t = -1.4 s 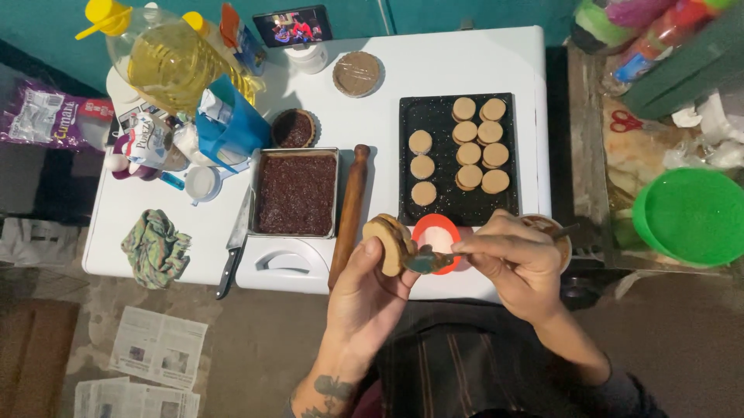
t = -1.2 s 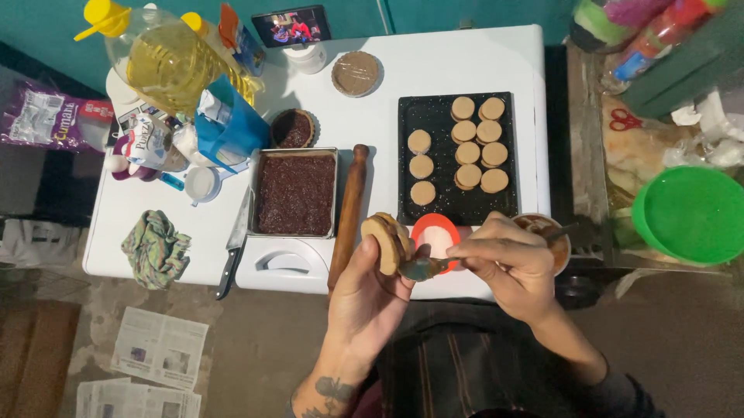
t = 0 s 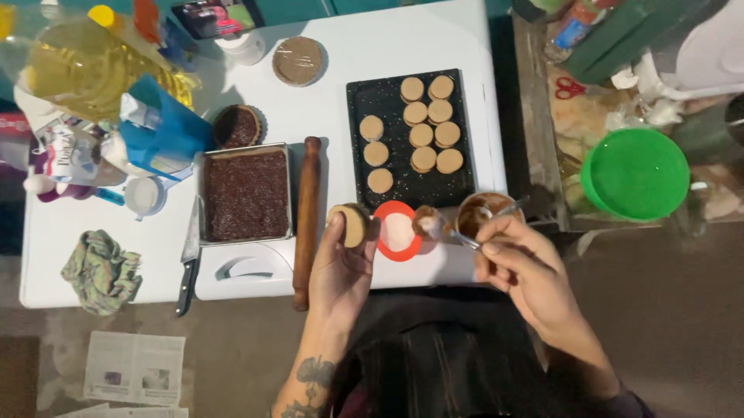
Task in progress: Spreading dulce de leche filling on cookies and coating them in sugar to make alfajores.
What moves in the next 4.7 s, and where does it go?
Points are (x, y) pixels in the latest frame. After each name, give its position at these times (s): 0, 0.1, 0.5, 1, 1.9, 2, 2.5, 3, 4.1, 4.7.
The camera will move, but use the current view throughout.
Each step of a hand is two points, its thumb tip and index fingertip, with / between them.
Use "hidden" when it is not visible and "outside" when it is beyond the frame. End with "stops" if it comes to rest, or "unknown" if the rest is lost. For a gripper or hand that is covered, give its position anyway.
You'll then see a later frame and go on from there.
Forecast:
round filled sandwich cookie: (349, 225) (341, 230) (349, 237) (359, 242) (379, 234) stops
metal spoon: (456, 237) (490, 220) (481, 210) stops
small red bowl of sugar: (396, 231) (396, 231) (396, 231) (396, 231) (396, 231) (384, 231) stops
left hand: (335, 219)/(348, 211) (331, 225)/(341, 217) (335, 232)/(347, 222) (351, 235)/(353, 228) (377, 261)/(358, 235) (377, 261)/(360, 235) (375, 254)/(363, 230) (372, 249)/(364, 228) (371, 247)/(365, 229) (368, 245)/(365, 230)
right hand: (493, 248)/(482, 241) (524, 231)/(518, 226) (466, 216)/(474, 212) (399, 254)/(398, 226) (381, 237)/(385, 226) (377, 236)/(385, 229) (380, 244)/(394, 227) (380, 245)/(392, 224) (376, 242)/(386, 227) (381, 242)/(389, 230)

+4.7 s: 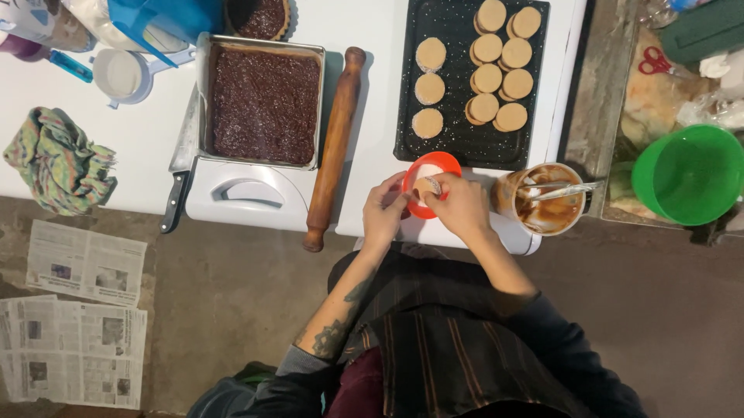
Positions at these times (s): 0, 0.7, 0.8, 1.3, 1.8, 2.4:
round filled sandwich cookie: (427, 188) (425, 187) (424, 186) (425, 192) (425, 192) (446, 194)
right hand: (424, 193)/(433, 180) (425, 193)/(441, 175) (425, 193)/(436, 181) (426, 193)/(434, 180) (427, 194)/(435, 187) (464, 191)/(467, 192)

